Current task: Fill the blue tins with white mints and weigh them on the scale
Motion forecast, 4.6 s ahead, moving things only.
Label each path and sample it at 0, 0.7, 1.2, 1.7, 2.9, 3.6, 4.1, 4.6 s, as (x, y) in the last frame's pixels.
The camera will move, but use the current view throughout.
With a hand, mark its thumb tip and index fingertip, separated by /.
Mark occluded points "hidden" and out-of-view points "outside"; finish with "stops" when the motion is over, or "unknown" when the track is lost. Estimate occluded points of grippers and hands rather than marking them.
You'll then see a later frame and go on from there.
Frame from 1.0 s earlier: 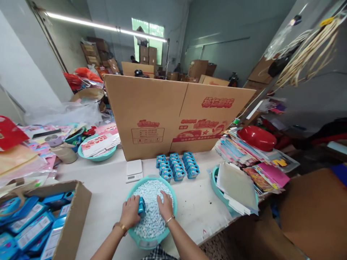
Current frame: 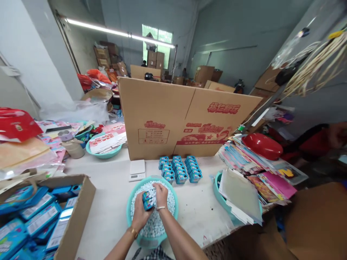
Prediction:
pair of blue tins: (147, 201) (149, 192) (150, 191) (145, 188) (141, 194) (155, 191) (163, 192) (179, 187)
left hand: (152, 203)/(146, 190) (149, 204)/(146, 188) (149, 205)/(146, 188) (147, 207)/(144, 187) (146, 208)/(143, 188) (156, 205)/(153, 187) (156, 203)/(155, 187) (173, 201)/(168, 183)
right hand: (155, 181)/(153, 184) (158, 180)/(154, 180) (162, 183)/(157, 181) (153, 203)/(152, 200) (160, 185)/(159, 186) (164, 186)/(160, 180) (168, 185)/(163, 182) (177, 202)/(171, 181)

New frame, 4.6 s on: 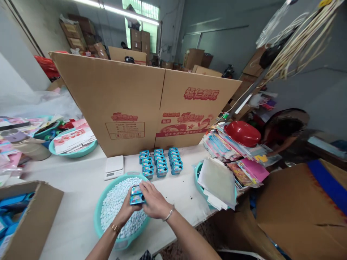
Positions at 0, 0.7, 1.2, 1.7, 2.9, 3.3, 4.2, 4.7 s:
pair of blue tins: (137, 195) (187, 151) (182, 154) stops
pair of blue tins: hidden hidden hidden hidden outside (51, 244) (123, 223) (110, 231)
right hand: (143, 206)/(138, 184) (191, 151)/(186, 145) (187, 154)/(183, 146) (131, 196)/(133, 191) outside (96, 208)/(92, 212) (128, 208)/(115, 213) (113, 215)/(104, 227)

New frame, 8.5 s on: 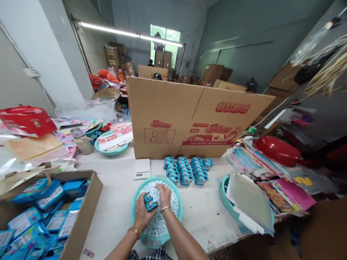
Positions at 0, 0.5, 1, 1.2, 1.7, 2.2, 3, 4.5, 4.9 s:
pair of blue tins: (150, 202) (150, 200) (152, 197) (151, 196) (146, 200) (145, 201) (149, 201) (153, 207) (168, 205)
left hand: (154, 204)/(147, 192) (154, 203)/(148, 190) (154, 203)/(149, 188) (154, 203)/(149, 188) (151, 209)/(145, 192) (147, 211)/(143, 193) (152, 211)/(149, 192) (157, 219)/(154, 192) (174, 219)/(167, 195)
right hand: (158, 183)/(157, 187) (156, 182)/(156, 186) (157, 183)/(157, 186) (156, 184)/(155, 185) (160, 194)/(159, 192) (153, 204)/(152, 199) (163, 184)/(161, 186) (186, 190)/(179, 186) (189, 209)/(187, 191)

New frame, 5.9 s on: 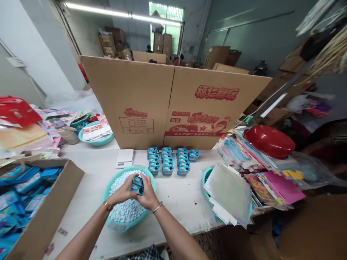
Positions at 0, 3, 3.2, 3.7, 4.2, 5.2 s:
pair of blue tins: hidden outside outside outside outside (105, 211)
single blue tin: hidden outside outside (31, 209) hidden hidden
left hand: (134, 195)/(140, 175) outside outside outside outside (105, 194)/(117, 202)
right hand: (132, 197)/(141, 173) outside outside (35, 201)/(37, 205) outside/(1, 203) (99, 211)/(110, 179)

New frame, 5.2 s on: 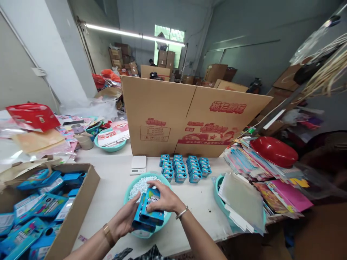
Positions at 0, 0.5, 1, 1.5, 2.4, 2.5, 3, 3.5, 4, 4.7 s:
pair of blue tins: (150, 209) (139, 220) (120, 202) (139, 197) (141, 195) (140, 196) (143, 190) (145, 187) (143, 190) (143, 193)
left hand: (146, 194)/(155, 202) (127, 206)/(140, 209) (126, 205)/(114, 196) (136, 203)/(138, 192) (143, 199)/(140, 187) (144, 198)/(139, 186) (144, 197)/(142, 183) (146, 195)/(142, 183) (145, 199)/(140, 185) (145, 201)/(142, 187)
right hand: (148, 208)/(148, 181) (142, 205)/(143, 202) (132, 202)/(132, 200) (141, 184)/(140, 186) (153, 178)/(151, 180) (153, 177)/(151, 179) (153, 178)/(151, 181) (151, 177)/(148, 180) (153, 180)/(148, 180) (153, 183)/(149, 181)

